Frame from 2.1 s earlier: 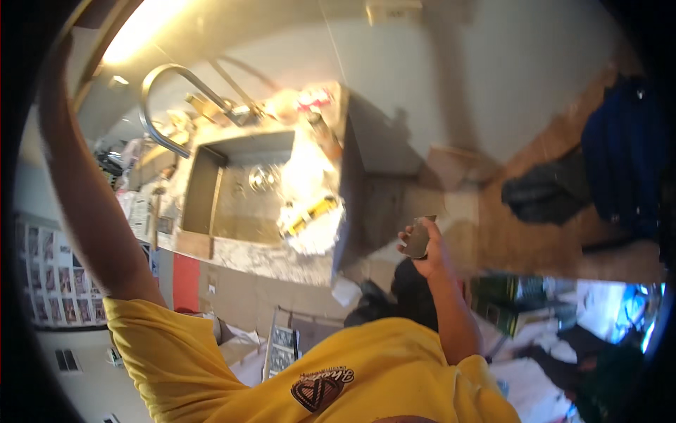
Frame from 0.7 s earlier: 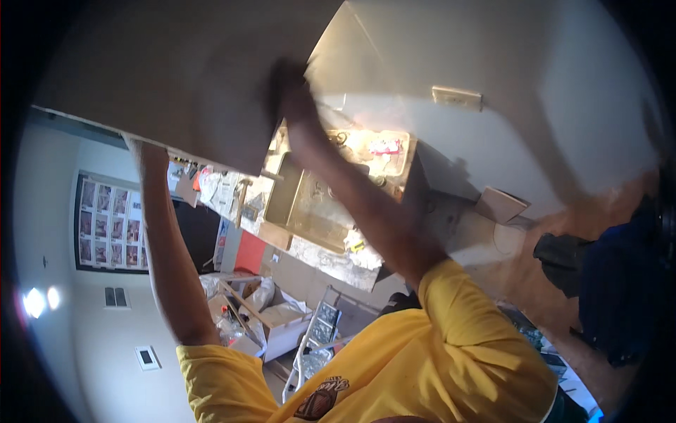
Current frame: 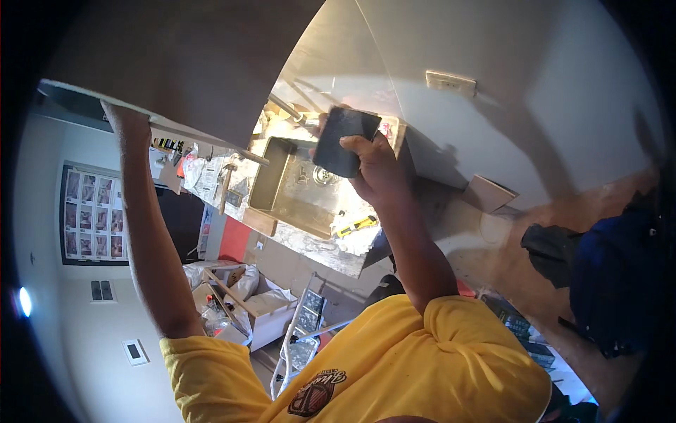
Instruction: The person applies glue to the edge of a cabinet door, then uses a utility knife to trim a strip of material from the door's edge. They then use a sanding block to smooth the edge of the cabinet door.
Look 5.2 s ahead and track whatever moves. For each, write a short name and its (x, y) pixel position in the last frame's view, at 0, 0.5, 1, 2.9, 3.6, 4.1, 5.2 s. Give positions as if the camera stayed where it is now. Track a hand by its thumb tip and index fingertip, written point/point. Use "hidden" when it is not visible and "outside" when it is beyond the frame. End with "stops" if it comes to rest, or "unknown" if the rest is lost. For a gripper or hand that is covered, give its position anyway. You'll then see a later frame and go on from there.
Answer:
dark gray sandpaper piece: (344, 141) (297, 84) (317, 0) outside (336, 4) (292, 27) (274, 60)
left hand: (134, 80)/(126, 73) (143, 70)/(141, 67) (134, 77)/(128, 69) unknown
right hand: (350, 129)/(341, 111) (289, 77)/(285, 60) outside outside outside (281, 14)/(282, 21) (284, 56)/(283, 36)

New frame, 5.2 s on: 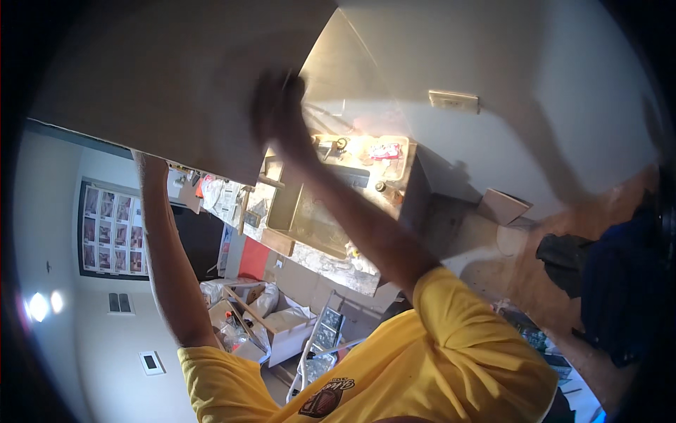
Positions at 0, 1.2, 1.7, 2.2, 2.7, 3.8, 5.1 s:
dark gray sandpaper piece: (279, 93) (265, 139) (314, 29) (339, 2) (346, 234) (439, 218) (459, 220)
left hand: (157, 122)/(155, 113) (164, 126)/(159, 114) (164, 110)/(159, 98) (166, 110)/(156, 93) (120, 172)/(111, 154) (286, 204)/(292, 182) (227, 226)/(229, 203)
right hand: (289, 88)/(286, 70) (265, 134)/(259, 117) (295, 38)/(302, 24) outside (339, 228)/(328, 227) (439, 210)/(432, 213) (449, 212)/(449, 222)

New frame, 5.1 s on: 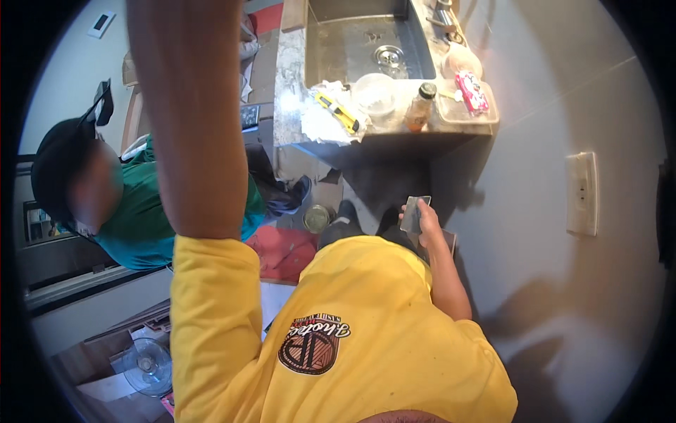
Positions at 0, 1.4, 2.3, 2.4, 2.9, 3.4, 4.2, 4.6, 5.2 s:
dark gray sandpaper piece: (414, 215) (291, 118) (307, 104) (304, 113) (299, 109) (298, 110) (297, 117) stops
beige base cabinet door: hidden hidden (242, 103) (242, 103) (242, 103) (242, 103) hidden hidden (272, 99)
right hand: (420, 198)/(408, 202) (300, 115)/(300, 96) (296, 123)/(299, 105) (298, 128)/(301, 111) (298, 118)/(298, 106) (296, 118)/(298, 107) (270, 112)/(273, 93) (272, 76)/(286, 68) (267, 67)/(269, 71)

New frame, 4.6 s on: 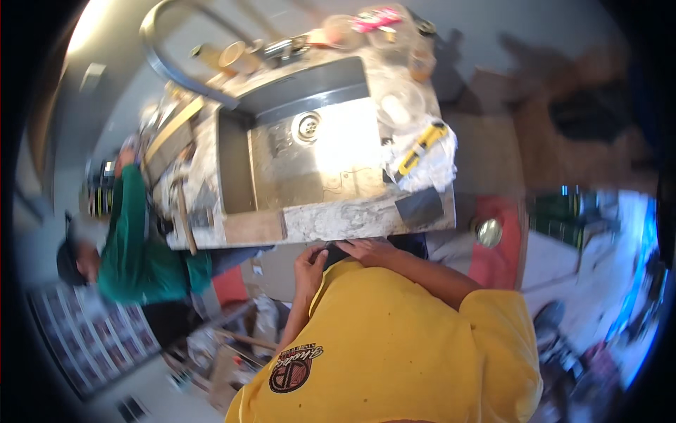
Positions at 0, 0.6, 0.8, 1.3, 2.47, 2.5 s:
beige base cabinet door: hidden (391, 247) (404, 267) (432, 275) (446, 268) (447, 268)
left hand: (325, 251)/(324, 246) (321, 255)/(325, 249) (339, 263)/(343, 257) (396, 205)/(398, 200) (418, 164)/(412, 154) (421, 166)/(415, 156)
right hand: (349, 257)/(336, 240) (331, 266)/(338, 263) (354, 291)/(357, 290) (416, 317)/(425, 316) (467, 345)/(470, 324) (466, 347)/(469, 326)

